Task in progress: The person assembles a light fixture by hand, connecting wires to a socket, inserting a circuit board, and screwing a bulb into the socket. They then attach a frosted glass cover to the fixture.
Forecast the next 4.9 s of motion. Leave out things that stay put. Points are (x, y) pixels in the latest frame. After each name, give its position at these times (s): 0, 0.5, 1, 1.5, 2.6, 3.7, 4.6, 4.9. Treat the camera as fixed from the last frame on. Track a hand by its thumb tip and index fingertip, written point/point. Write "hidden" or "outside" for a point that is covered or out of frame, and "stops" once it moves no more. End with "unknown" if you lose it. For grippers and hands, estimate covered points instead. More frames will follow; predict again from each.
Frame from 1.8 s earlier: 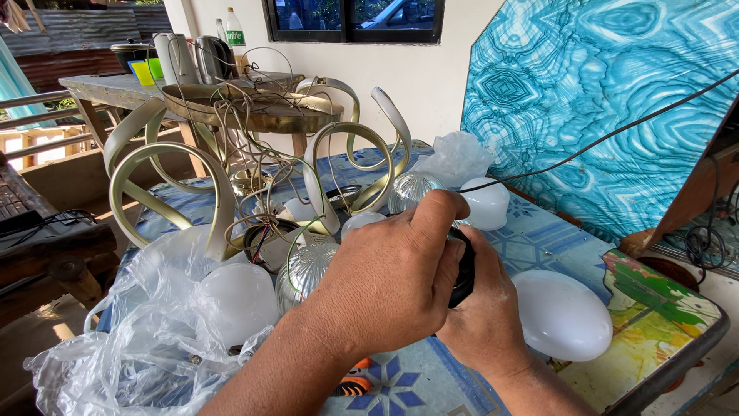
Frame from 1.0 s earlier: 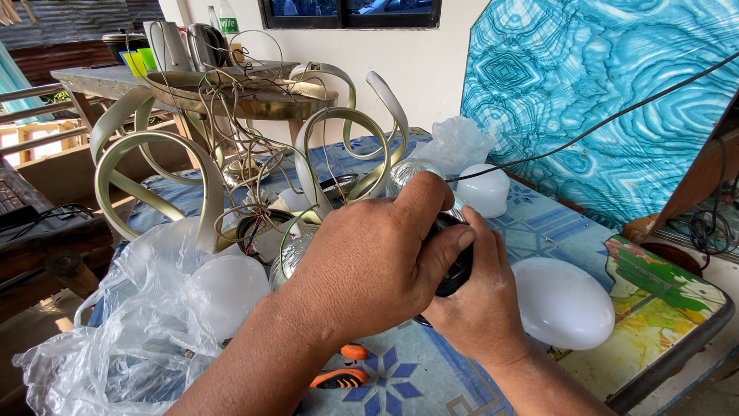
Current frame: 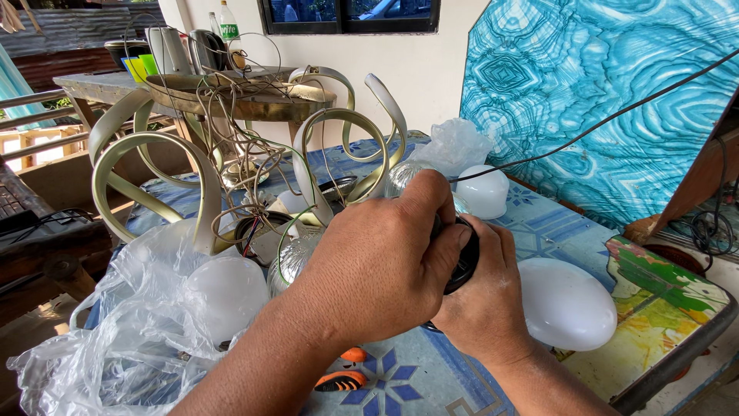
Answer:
black bulb housing with metal screw base: (461, 259) (456, 255) (467, 253) (461, 257) (457, 263) (461, 264) (453, 255) (452, 245)
black-handled screwdriver: (436, 225) (424, 223) (425, 224) (426, 226) (422, 224) (426, 229) (417, 244) (422, 244)
left hand: (460, 238)/(434, 222) (456, 231)/(433, 207) (464, 242)/(445, 206) (458, 232)/(440, 191) (474, 222)/(414, 219) (484, 233)/(431, 233) (459, 259)/(433, 252) (478, 267)/(421, 265)

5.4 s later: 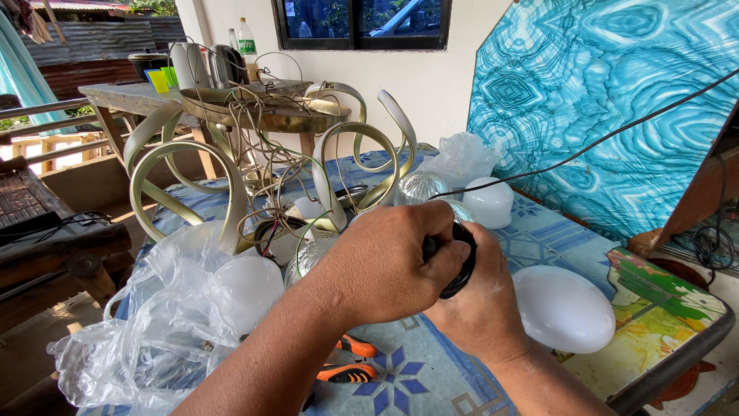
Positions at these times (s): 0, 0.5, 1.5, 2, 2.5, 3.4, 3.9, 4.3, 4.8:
black bulb housing with metal screw base: (460, 263) (459, 262) (465, 256) (463, 257) (464, 262) (434, 271) (438, 261) (424, 259) (431, 254)
black-handled screwdriver: (428, 247) (428, 236) (432, 245) (437, 233) (433, 247) (348, 356) (368, 333) (361, 335) (352, 337)
left hand: (463, 256)/(447, 248) (463, 242)/(430, 243) (456, 256)/(438, 237) (471, 238)/(429, 241) (466, 259)/(443, 245) (453, 273)/(410, 278) (439, 287)/(408, 233) (427, 316)/(396, 240) (445, 314)/(406, 227)
right hand: (412, 282)/(465, 223) (412, 283)/(466, 225) (420, 279)/(469, 228) (413, 280)/(465, 221) (419, 280)/(469, 225) (410, 297)/(483, 215) (413, 298)/(454, 224) (412, 299)/(445, 226) (422, 298)/(456, 225)

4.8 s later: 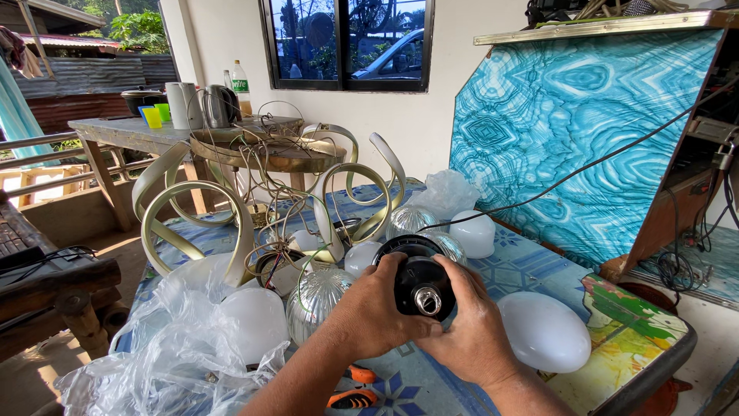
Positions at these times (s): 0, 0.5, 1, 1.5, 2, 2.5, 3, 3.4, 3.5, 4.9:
left hand: (435, 336)/(398, 258) (437, 314)/(398, 264) (420, 313)/(396, 271) (431, 329)/(410, 259) (424, 323)/(414, 252) (443, 331)/(412, 250) (439, 305)/(400, 253) (439, 310)/(399, 251) (443, 317)/(405, 251) (449, 322)/(408, 255)
right hand: (413, 322)/(441, 256) (411, 322)/(451, 248) (405, 332)/(436, 251) (408, 324)/(440, 250) (419, 317)/(454, 251) (410, 320)/(452, 254) (408, 315)/(445, 251) (509, 270)/(509, 259) (531, 280)/(529, 276) (431, 261)/(425, 260)

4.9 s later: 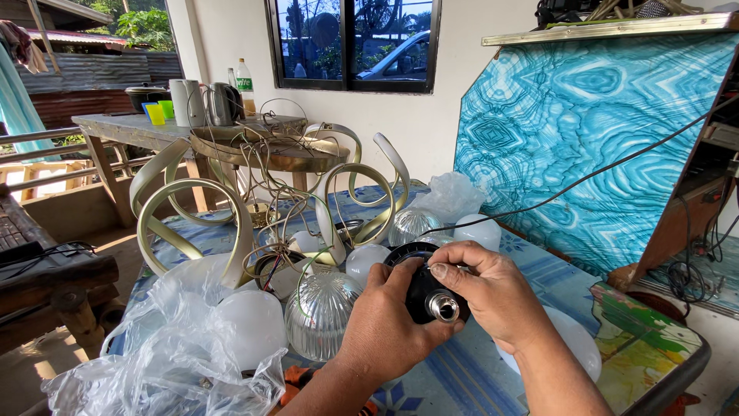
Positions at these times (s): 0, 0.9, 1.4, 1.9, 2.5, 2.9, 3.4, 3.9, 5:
black-handled screwdriver: hidden hidden hidden hidden hidden (357, 279) hidden hidden (360, 240)
left hand: (456, 332)/(415, 260) (458, 335)/(415, 262) (455, 330)/(414, 256) (456, 334)/(414, 255) (441, 312)/(399, 253) (362, 256)/(371, 234) (360, 201)/(368, 207) (367, 219)/(377, 229) (370, 223)/(380, 230)
right hand: (439, 267)/(432, 265) (425, 271)/(425, 269) (433, 266)/(425, 261) (428, 267)/(427, 263) (429, 325)/(440, 248) (408, 317)/(453, 248) (410, 321)/(452, 257) stops

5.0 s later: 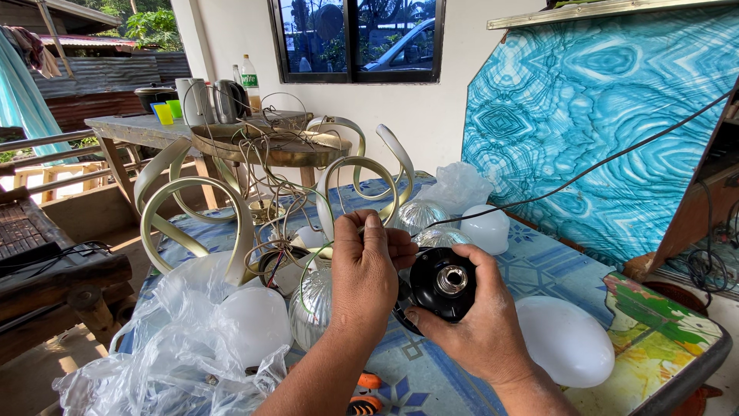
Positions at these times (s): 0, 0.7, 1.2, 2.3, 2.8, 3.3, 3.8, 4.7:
black-handled screwdriver: (361, 233) (393, 257) (388, 216) (397, 224) (398, 225) (414, 236) (399, 220) (418, 240)
left hand: (371, 216)/(382, 223) (410, 250)/(406, 254) (409, 218)/(395, 219) (424, 233)/(407, 227) (432, 233)/(397, 234) (434, 249)/(420, 234) (429, 224)/(417, 231) (429, 231)/(400, 229)

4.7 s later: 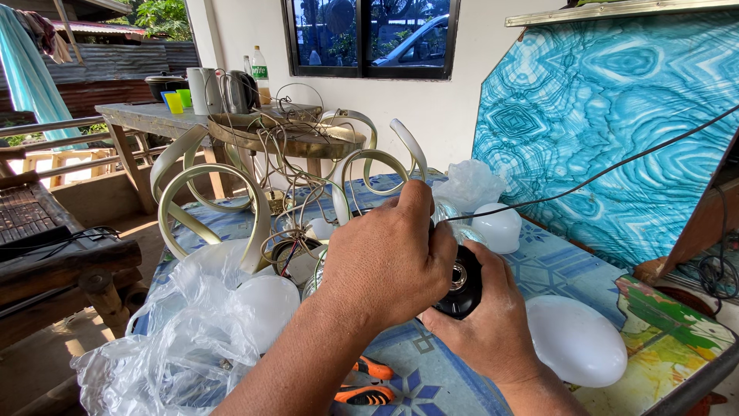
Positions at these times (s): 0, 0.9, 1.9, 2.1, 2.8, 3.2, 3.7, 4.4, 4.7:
black bulb housing with metal screw base: (460, 284) (450, 281) (453, 282) (448, 282) (449, 284) (443, 288) (445, 285) (449, 292) (444, 285)
black-handled screwdriver: (432, 233) hidden hidden (414, 214) (420, 226) (413, 225) (416, 219) (434, 221) (407, 223)
left hand: (444, 225)/(414, 222) (440, 219)/(410, 205) (435, 229)/(412, 202) (438, 225)/(406, 205) (439, 229)/(421, 224) (440, 219)/(413, 225) (429, 223)/(402, 213) (451, 228)/(419, 219) (426, 226)/(406, 208)

